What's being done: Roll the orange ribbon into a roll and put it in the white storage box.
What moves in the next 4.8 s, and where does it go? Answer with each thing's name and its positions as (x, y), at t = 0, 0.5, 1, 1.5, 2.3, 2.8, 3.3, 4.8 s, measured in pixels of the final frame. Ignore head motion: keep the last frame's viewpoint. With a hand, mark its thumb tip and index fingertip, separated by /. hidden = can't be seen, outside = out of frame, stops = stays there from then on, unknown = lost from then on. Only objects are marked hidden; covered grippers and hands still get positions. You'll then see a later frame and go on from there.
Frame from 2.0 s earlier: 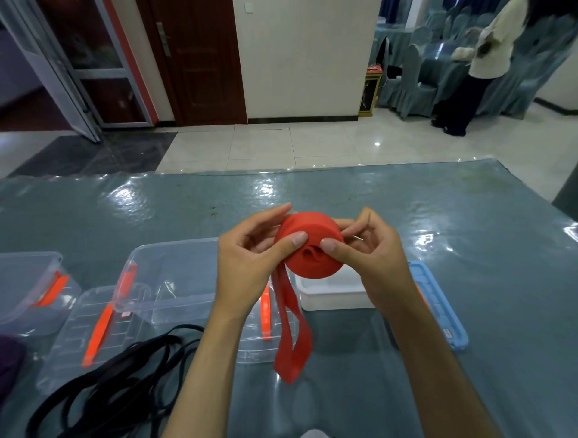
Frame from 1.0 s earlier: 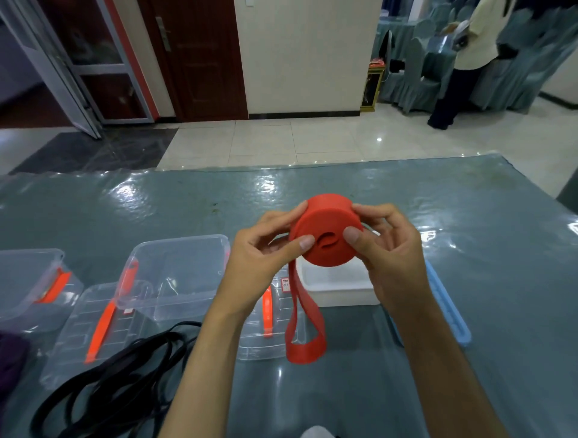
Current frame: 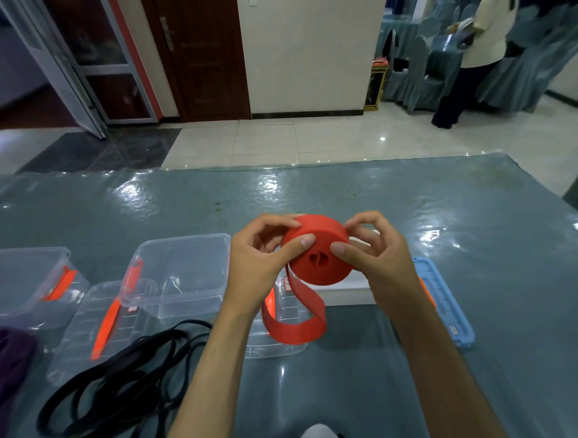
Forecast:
orange ribbon: (317, 253) (317, 243) (310, 244) (310, 260) (319, 276) (336, 264) (339, 250) (343, 271)
left hand: (310, 237)/(300, 221) (298, 228)/(300, 208) (293, 232)/(293, 210) (298, 236)/(290, 220) (304, 253)/(297, 238) (309, 254)/(298, 247) (304, 252)/(301, 265) (331, 263)/(328, 262)
right hand: (331, 244)/(347, 227) (335, 235)/(342, 208) (327, 241)/(336, 218) (319, 256)/(346, 246) (321, 268)/(338, 238) (342, 253)/(349, 223) (346, 243)/(360, 223) (350, 271)/(358, 275)

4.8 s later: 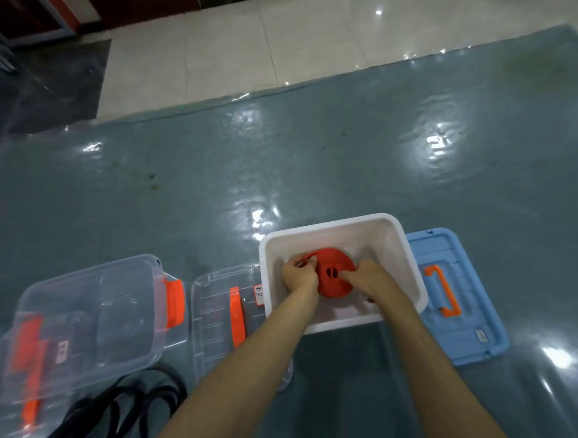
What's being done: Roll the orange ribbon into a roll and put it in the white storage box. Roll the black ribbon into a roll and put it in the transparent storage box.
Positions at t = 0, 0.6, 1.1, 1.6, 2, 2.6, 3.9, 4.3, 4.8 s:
black ribbon: (126, 408) (126, 408) (126, 408) (126, 408) (126, 408) (110, 437) outside outside outside
left hand: (313, 260)/(310, 256) (315, 276)/(308, 271) outside/(250, 423) outside outside outside outside outside outside
right hand: (340, 272)/(351, 279) (349, 270)/(351, 259) (345, 433)/(345, 424) outside outside outside outside outside outside

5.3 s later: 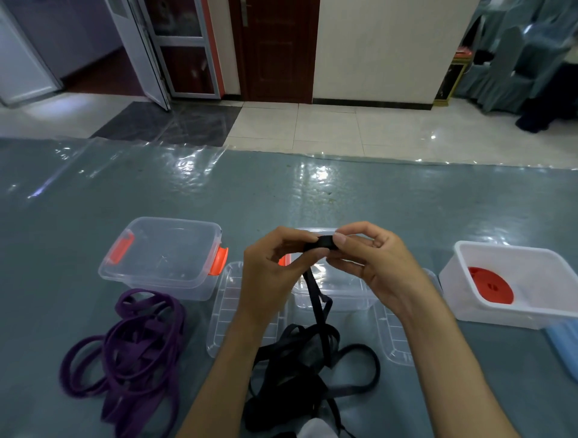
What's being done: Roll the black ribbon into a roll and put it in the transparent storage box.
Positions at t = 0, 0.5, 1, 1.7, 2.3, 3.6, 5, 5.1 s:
black ribbon: (322, 244) (318, 237) (327, 231) (325, 226) (322, 230) (329, 227) (328, 236) (333, 244)
left hand: (322, 248)/(314, 233) (322, 241)/(316, 223) (322, 232)/(325, 211) (318, 224)/(320, 207) (312, 227)/(310, 208) (318, 227)/(315, 215) (314, 232)/(319, 211) (324, 238)/(326, 217)
right hand: (337, 238)/(335, 235) (335, 234)/(321, 233) (340, 224)/(338, 214) (323, 236)/(332, 215) (331, 226)/(336, 223) (333, 225)/(342, 211) (333, 240)/(346, 232) (335, 237)/(354, 233)

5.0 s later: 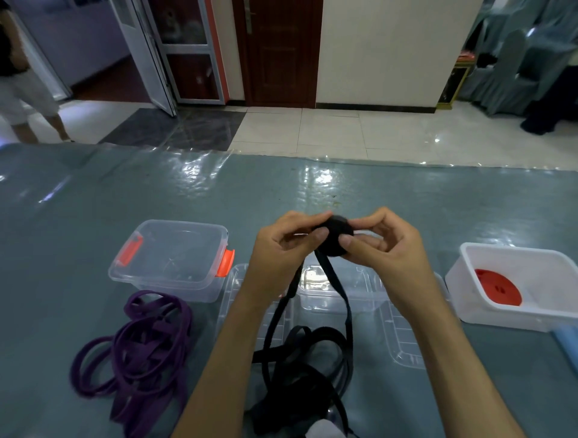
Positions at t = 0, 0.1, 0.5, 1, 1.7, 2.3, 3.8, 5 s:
black ribbon: (335, 236) (340, 243) (341, 246) (352, 234) (352, 235) (347, 242) (338, 249) (359, 238)
left hand: (321, 232)/(325, 212) (330, 238)/(332, 218) (334, 234)/(331, 220) (338, 239)/(336, 222) (337, 239)/(334, 218) (326, 241)/(328, 222) (328, 241)/(328, 220) (335, 235)/(333, 207)
right hand: (339, 239)/(352, 232) (342, 237)/(360, 233) (344, 241)/(361, 234) (358, 225)/(366, 214) (355, 228)/(363, 206) (354, 231)/(360, 227) (340, 247)/(359, 228) (354, 245)/(378, 217)

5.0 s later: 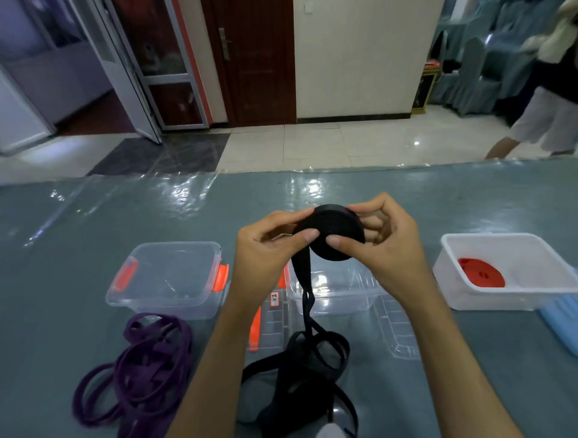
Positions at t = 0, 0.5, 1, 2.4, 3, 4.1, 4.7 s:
black ribbon: (334, 233) (340, 224) (348, 226) (333, 267) (336, 274) (338, 297) (345, 300)
left hand: (314, 233)/(309, 208) (316, 215)/(308, 191) (317, 221)/(315, 193) (308, 251)/(308, 223) (309, 263)/(313, 235) (312, 284)/(318, 270) (321, 283)/(323, 269)
right hand: (330, 239)/(349, 212) (337, 220)/(363, 180) (344, 224)/(348, 177) (330, 266)/(345, 232) (333, 276)/(351, 248) (331, 296)/(341, 267) (337, 296)/(336, 260)

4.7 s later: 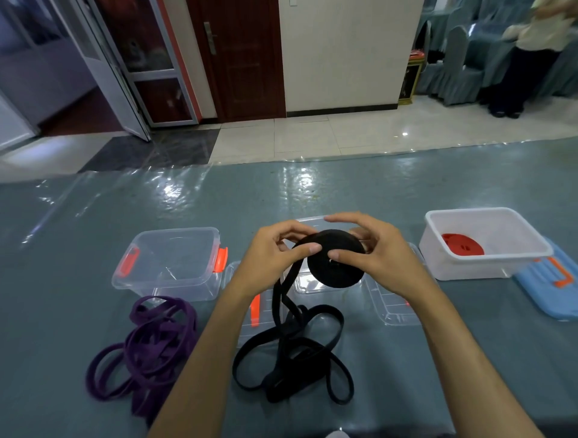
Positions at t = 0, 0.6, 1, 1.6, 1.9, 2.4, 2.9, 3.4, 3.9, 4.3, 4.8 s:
black ribbon: (336, 258) (341, 250) (349, 249) (365, 257) (362, 259) (370, 267) (367, 274) (352, 291) (351, 292) (355, 289) (368, 271)
left hand: (315, 246)/(316, 233) (306, 258)/(303, 241) (309, 296)/(304, 291) (247, 279)/(253, 272) (247, 283)/(246, 273) (240, 290)/(249, 286) (239, 296)/(244, 294) (335, 276)/(332, 263) (332, 282)/(333, 265) (339, 279)/(335, 266) (350, 267)/(348, 247)
right hand: (329, 254)/(327, 222) (340, 245)/(339, 219) (348, 243)/(349, 217) (364, 250)/(366, 226) (361, 252)/(364, 229) (369, 261)/(371, 237) (366, 270)/(367, 245) (345, 287)/(339, 264) (353, 269)/(346, 257) (358, 273)/(352, 259) (370, 263)/(371, 239)

